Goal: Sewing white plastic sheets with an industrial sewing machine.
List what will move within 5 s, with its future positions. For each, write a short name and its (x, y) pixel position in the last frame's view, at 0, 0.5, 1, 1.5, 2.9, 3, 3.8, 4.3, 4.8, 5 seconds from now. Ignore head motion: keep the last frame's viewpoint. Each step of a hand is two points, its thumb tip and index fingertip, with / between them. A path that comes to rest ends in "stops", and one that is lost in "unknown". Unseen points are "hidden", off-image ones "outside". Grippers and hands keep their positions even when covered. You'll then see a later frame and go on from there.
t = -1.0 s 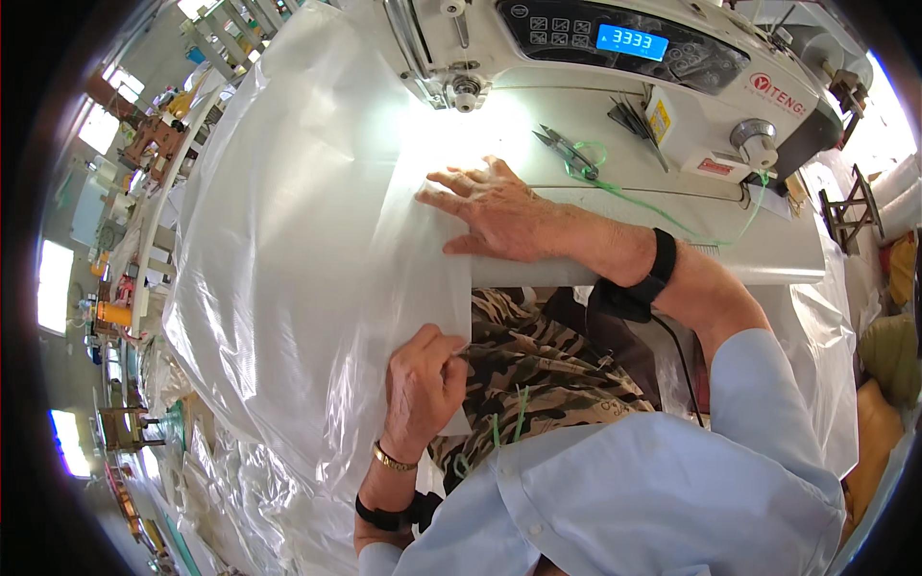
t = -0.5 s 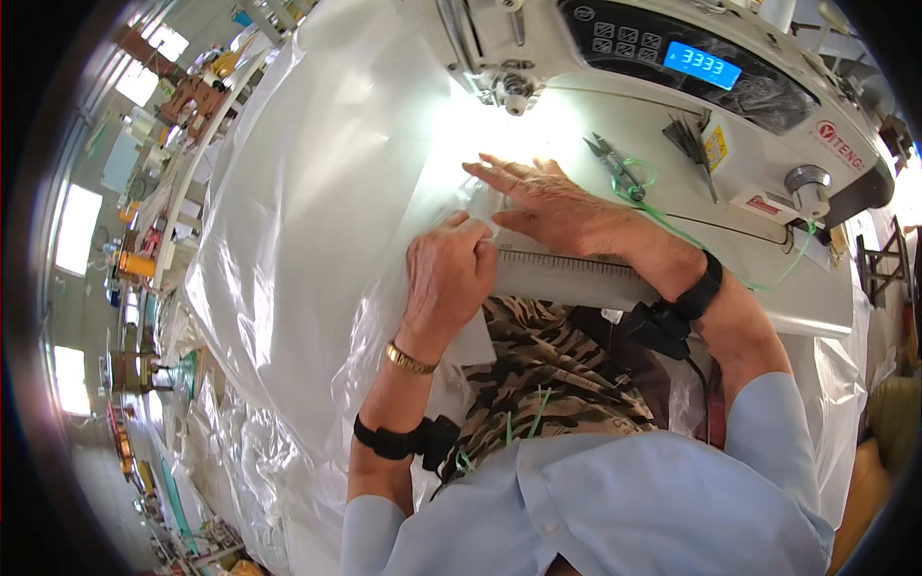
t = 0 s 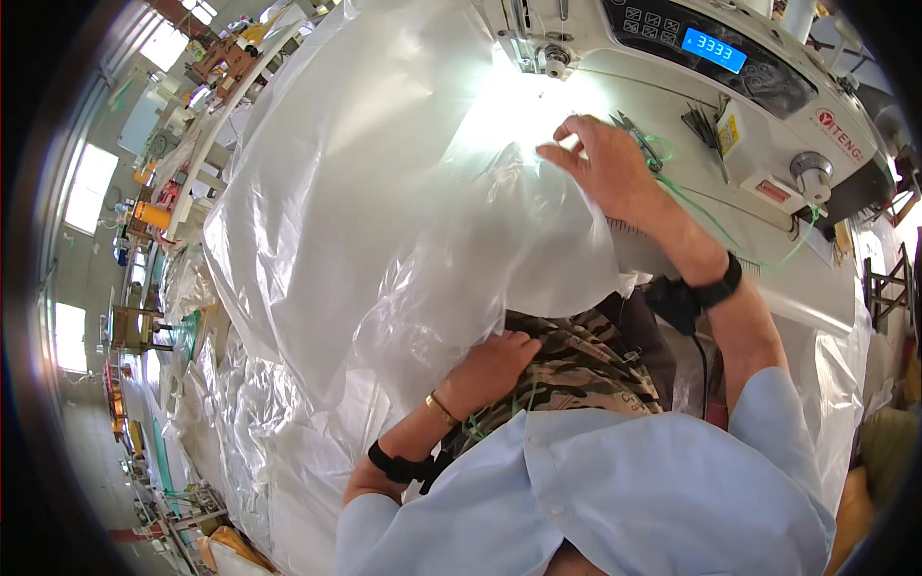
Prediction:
translucent white plastic sheet: (389, 216) (385, 189) (373, 209) (376, 201) (403, 220) (403, 225) (371, 228) (368, 236) stops
left hand: (527, 369)/(540, 349) (356, 333)/(349, 311) (518, 381)/(520, 371) (503, 276)/(497, 273) (524, 342)/(527, 337) (531, 344)/(528, 339) (544, 300)/(557, 294) (547, 319)/(535, 295) (533, 327)/(547, 316) (578, 412)/(587, 382)
right hand: (547, 157)/(562, 140) (539, 273)/(528, 270) (522, 286)/(518, 283) (526, 297)/(521, 294) (545, 303)/(520, 324) (541, 296)/(518, 322) (551, 327)/(563, 329) (551, 336)/(564, 328) (536, 279)/(531, 291) (531, 286)/(531, 300)

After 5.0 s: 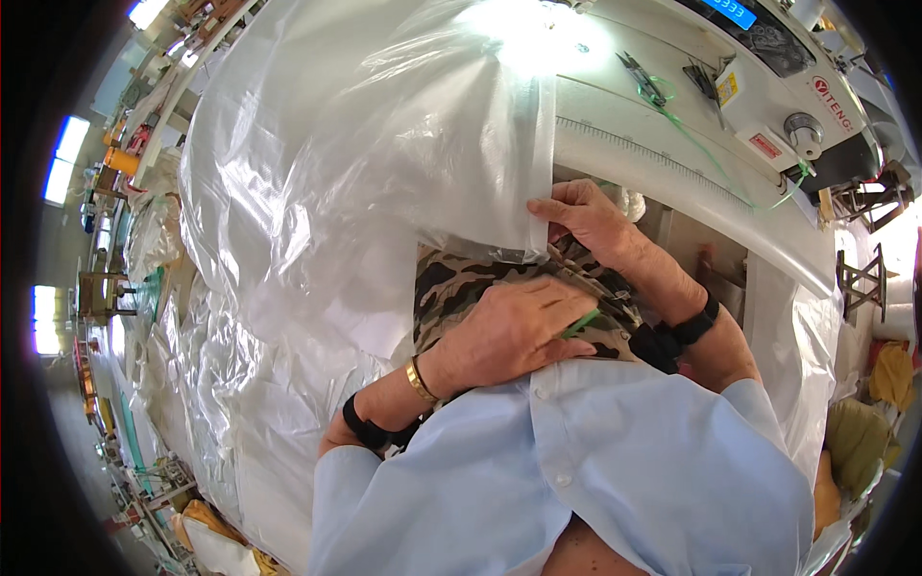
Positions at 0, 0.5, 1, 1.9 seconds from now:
translucent white plastic sheet: (360, 144) (379, 109) (368, 82) (329, 62)
left hand: (580, 333)/(590, 299) (509, 249)/(524, 238) (490, 234)/(501, 229) (520, 82)/(515, 82)
right hand: (527, 203)/(525, 221) (521, 209)/(542, 223) (532, 91)/(544, 77) (542, 95)/(535, 75)

